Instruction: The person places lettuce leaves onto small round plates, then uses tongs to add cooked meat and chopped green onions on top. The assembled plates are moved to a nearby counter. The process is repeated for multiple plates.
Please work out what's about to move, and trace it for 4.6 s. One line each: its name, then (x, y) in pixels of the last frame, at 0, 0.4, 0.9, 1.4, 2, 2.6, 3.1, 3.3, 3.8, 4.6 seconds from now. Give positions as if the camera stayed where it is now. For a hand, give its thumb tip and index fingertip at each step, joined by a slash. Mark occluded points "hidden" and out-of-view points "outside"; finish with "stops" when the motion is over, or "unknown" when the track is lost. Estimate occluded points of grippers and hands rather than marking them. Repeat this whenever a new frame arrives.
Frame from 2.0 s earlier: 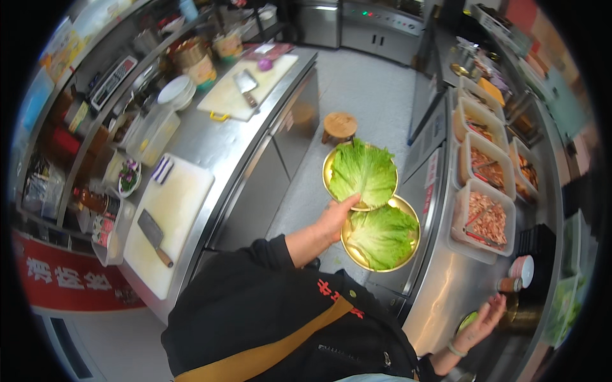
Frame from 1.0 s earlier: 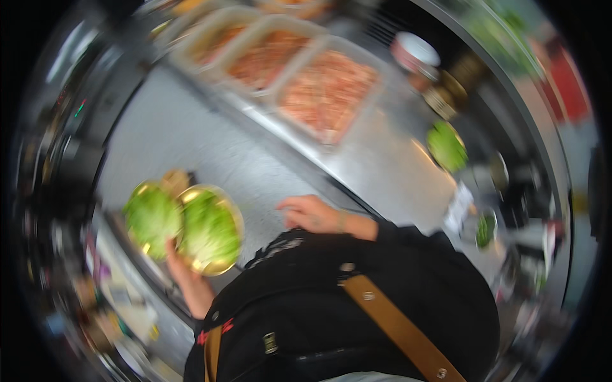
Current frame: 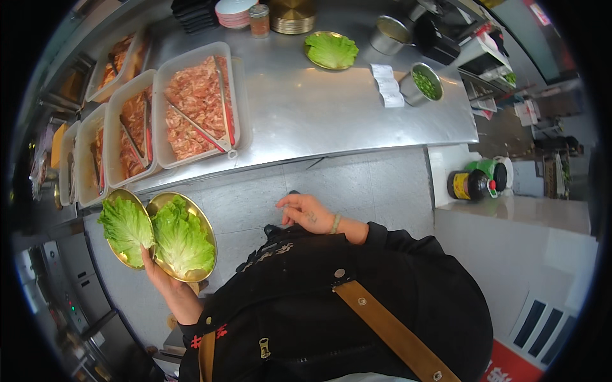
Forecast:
small gold plate with lettuce: (127, 229) (119, 227) hidden hidden (120, 218) (101, 222) (99, 203) (104, 200) (104, 212) (100, 221)
wider gold plate with lettuce: (180, 238) (173, 233) hidden hidden (173, 207) (141, 214) (133, 213) (139, 211) (140, 206) (134, 216)
metal tongs with red grips: (140, 138) (140, 138) (140, 138) (140, 138) (140, 138) (140, 138) (134, 124) (134, 140) (143, 96) (135, 98)
right hand: (285, 210)/(277, 207) (334, 120)/(329, 115) (387, 128)/(387, 109) (386, 118)/(383, 99) (405, 107)/(403, 91) (157, 141)/(163, 107) (178, 98)/(162, 94) (171, 128)/(157, 123) (179, 77)/(166, 68) (169, 78)/(155, 84)

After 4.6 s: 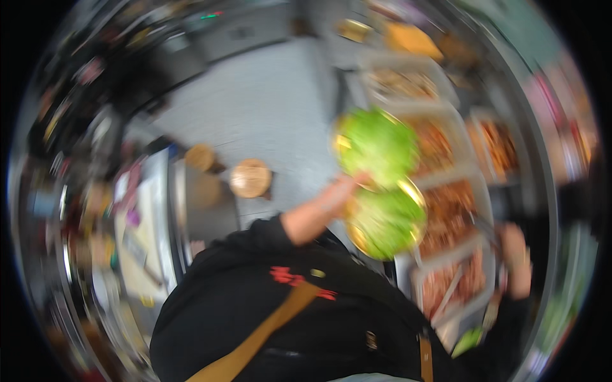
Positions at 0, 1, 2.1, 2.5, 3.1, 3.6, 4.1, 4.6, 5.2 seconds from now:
small gold plate with lettuce: (376, 148) (410, 131) (406, 124) (406, 127) (411, 131) (410, 118) (398, 110) (409, 138) (419, 157)
wider gold plate with lettuce: (386, 218) (394, 190) (389, 185) (394, 187) (395, 191) (399, 177) (393, 169) (392, 198) (394, 216)
metal tongs with red grips: (492, 234) (486, 223) (462, 253) (455, 275) (463, 239) (468, 258) (473, 258) (474, 239) (480, 246)
clump of marinated meat: hidden hidden hidden hidden hidden hidden (451, 227) (448, 210) (456, 210)
left hand: (369, 172)/(373, 170) (396, 142)/(398, 141) (391, 135)/(396, 137) (394, 139)/(399, 142) (397, 142)/(402, 142) (397, 130)/(403, 133) (386, 120)/(393, 125) (395, 149)/(398, 146) (404, 169)/(407, 165)
right hand: (491, 246)/(490, 229) (476, 244)/(488, 234) (454, 276)/(460, 254) (444, 287)/(452, 264) (457, 253)/(460, 235) (467, 283)/(471, 262) (471, 278)/(476, 261) (465, 258)/(476, 235) (472, 261)/(476, 241)

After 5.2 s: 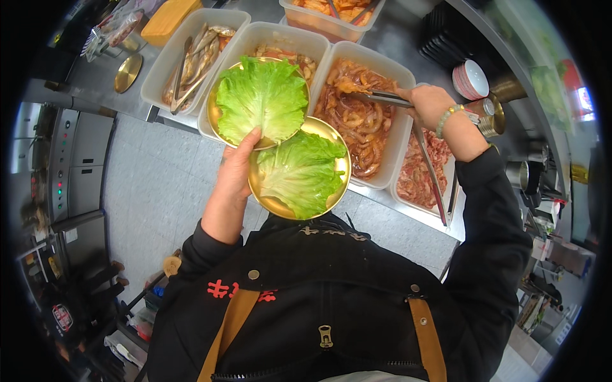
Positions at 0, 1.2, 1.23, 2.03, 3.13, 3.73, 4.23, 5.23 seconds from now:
small gold plate with lettuce: (258, 102) (340, 89) (340, 89) (270, 99) (310, 102) (333, 101) (321, 102) (244, 93)
wider gold plate with lettuce: (299, 169) (353, 165) (352, 166) (303, 167) (334, 175) (351, 176) (343, 175) (290, 151)
metal tongs with red grips: (404, 99) (421, 99) (420, 97) (410, 88) (445, 118) (433, 113) (424, 108) (403, 106)
clump of marinated meat: (349, 88) (346, 76) (345, 74) (273, 86) (314, 88) (339, 84) (324, 83) (247, 78)
marinated meat with long curved strip: hidden hidden hidden hidden (387, 96) (343, 97) (324, 102) (243, 101)
left hand: (258, 130)/(260, 119) (336, 109)/(340, 102) (334, 108)/(338, 101) (264, 128)/(270, 119) (304, 129)/(308, 116) (330, 126)/(335, 114) (317, 127)/(321, 116) (242, 119)/(247, 108)
right hand: (413, 110)/(397, 91) (448, 117)/(427, 86) (449, 115)/(426, 83) (414, 92)/(405, 78) (451, 129)/(441, 106) (460, 132)/(441, 98) (446, 131)/(426, 89) (410, 112)/(403, 102)

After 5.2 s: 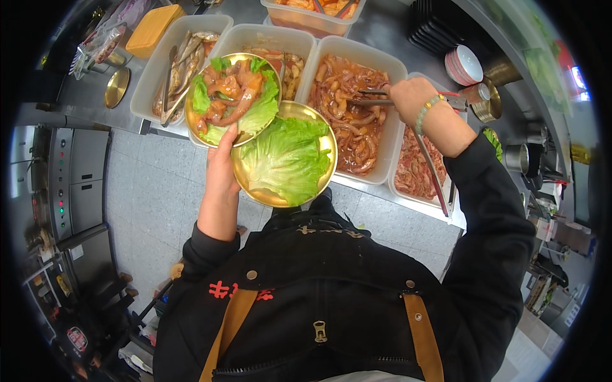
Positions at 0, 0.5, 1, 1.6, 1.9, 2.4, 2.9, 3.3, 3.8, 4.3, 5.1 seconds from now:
small gold plate with lettuce: (233, 99) (229, 82) (222, 92) (234, 82) (240, 81) (251, 67) (252, 73) (216, 85) (220, 92) (246, 78) (214, 81)
wider gold plate with lettuce: (284, 154) (284, 129) (278, 137) (292, 126) (295, 125) (311, 112) (313, 121) (277, 119) (280, 128) (305, 121) (280, 112)
metal tongs with red grips: (397, 98) (430, 98) (394, 104) (416, 107) (436, 96) (466, 80) (400, 111) (453, 96) (417, 108) (460, 87) (395, 107)
clump of marinated meat: (234, 84) (229, 68) (221, 78) (230, 67) (236, 67) (248, 53) (250, 59) (211, 72) (215, 79) (242, 64) (210, 68)
marinated meat with long curved strip: (232, 108) (229, 90) (222, 100) (234, 90) (240, 89) (254, 70) (257, 80) (216, 92) (219, 100) (250, 82) (214, 88)
clump of dark marinated meat strips: hidden hidden (346, 93) (361, 95) (371, 75) (366, 40) (305, 126) (279, 116) (282, 127) (308, 118) (283, 107)
orange marinated meat strips: hidden hidden hidden hidden hidden hidden hidden hidden (363, 103) (386, 58) (277, 108)
left hand: (233, 126)/(237, 114) (233, 104)/(237, 94) (225, 113)/(229, 103) (239, 101)/(243, 90) (245, 98)/(248, 87) (261, 80)/(264, 73) (264, 92)/(266, 81) (224, 102)/(228, 93) (227, 111)/(232, 101) (255, 94)/(257, 85) (224, 96)/(229, 87)
right hand: (403, 104)/(396, 94) (442, 113)/(428, 90) (402, 115)/(389, 94) (424, 114)/(410, 96) (455, 112)/(441, 88) (496, 111)/(478, 67) (424, 109)/(384, 82) (466, 121)/(450, 84) (422, 116)/(414, 104) (489, 124)/(479, 89) (418, 131)/(399, 86)

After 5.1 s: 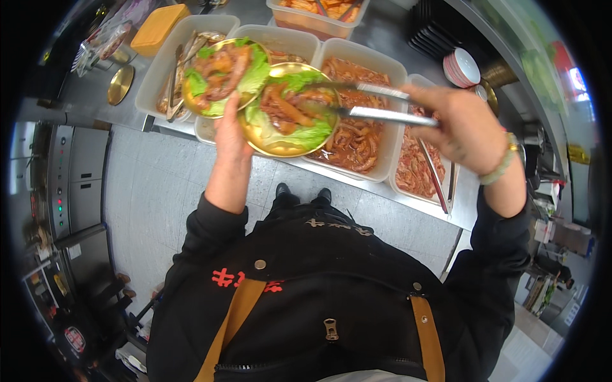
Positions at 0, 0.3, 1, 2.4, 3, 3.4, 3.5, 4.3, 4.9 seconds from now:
small gold plate with lettuce: (226, 77) (189, 87) (210, 93) (303, 59) (485, 121) (470, 131) (467, 132) (472, 131) (473, 130)
wider gold plate with lettuce: (289, 110) (252, 114) (269, 126) (357, 123) (489, 174) (477, 173) (475, 172) (479, 168) (479, 165)
metal tongs with red grips: (402, 105) (393, 98) (386, 98) (521, 168) (563, 202) (554, 189) (544, 179) (533, 164) (532, 169)
clump of marinated meat: (222, 65) (184, 74) (206, 80) (303, 44) (489, 111) (473, 121) (470, 122) (474, 120) (476, 119)
marinated meat with long curved strip: (225, 85) (186, 95) (209, 100) (301, 66) (483, 126) (468, 136) (465, 137) (470, 138) (471, 136)
clump of dark marinated meat strips: (292, 105) (260, 110) (279, 123) (368, 120) (494, 174) (481, 173) (478, 171) (481, 171) (481, 167)
orange marinated meat strips: (286, 106) (247, 113) (268, 125) (358, 118) (491, 171) (478, 171) (475, 170) stops
marinated meat tentacle pieces: hidden hidden (332, 100) (390, 91) (530, 155) (520, 152) (505, 147) (491, 146) (488, 145)
left hand: (235, 93)/(239, 84) (197, 104)/(202, 93) (216, 111)/(219, 100) (314, 80)/(316, 71) (488, 141)/(482, 127) (474, 147)/(467, 135) (471, 148)/(463, 135) (475, 151)/(467, 139) (475, 148)/(469, 137)
right hand: (422, 127)/(406, 86) (400, 119)/(395, 80) (398, 108)/(384, 91) (496, 139)/(483, 105) (555, 196)/(558, 180) (546, 183)/(546, 167) (531, 172)/(529, 159) (520, 156)/(516, 148) (521, 167)/(518, 157)

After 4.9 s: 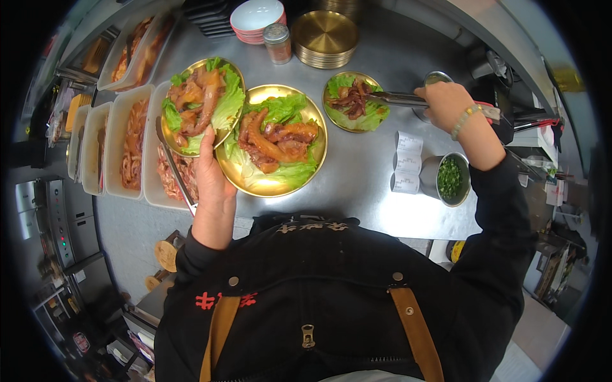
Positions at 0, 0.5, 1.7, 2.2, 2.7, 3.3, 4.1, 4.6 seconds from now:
small gold plate with lettuce: (203, 107) (187, 115) (83, 191) (87, 137) (255, 101) (303, 119) (310, 121) (287, 118)
wider gold plate with lettuce: (271, 140) (130, 224) (77, 211) (124, 168) (353, 177) (361, 172) (316, 167) (316, 167)
metal tongs with red grips: (421, 101) (403, 104) (143, 156) (139, 160) (135, 165) stops
clump of marinated meat: (194, 94) (178, 101) (79, 186) (84, 126) (251, 86) (303, 106) (311, 110) (286, 106)
marinated meat with long curved strip: (201, 117) (193, 117) (86, 197) (85, 144) (247, 110) (307, 128) (318, 130) (292, 124)
clump of dark marinated meat strips: (279, 141) (131, 224) (76, 210) (127, 166) (360, 186) (367, 174) (320, 167) (320, 167)
orange marinated meat strips: (265, 142) (124, 230) (75, 213) (116, 173) (344, 182) (361, 172) (315, 166) (315, 166)
pinch of chopped green onions: hidden hidden hidden hidden (436, 161) (402, 114) (323, 107) (332, 148)
left hand: (208, 128)/(223, 114) (199, 136)/(205, 120) (92, 200)/(99, 190) (93, 159)/(105, 143) (251, 135)/(263, 124) (303, 142)/(304, 132) (311, 142)/(312, 134) (290, 138)/(290, 129)
right hand: (431, 109)/(420, 95) (435, 119)/(424, 91) (157, 153)/(164, 138) (299, 158)/(309, 142) (434, 166)/(438, 160) (407, 114)/(402, 110) (336, 109)/(330, 102) (339, 154)/(332, 146)

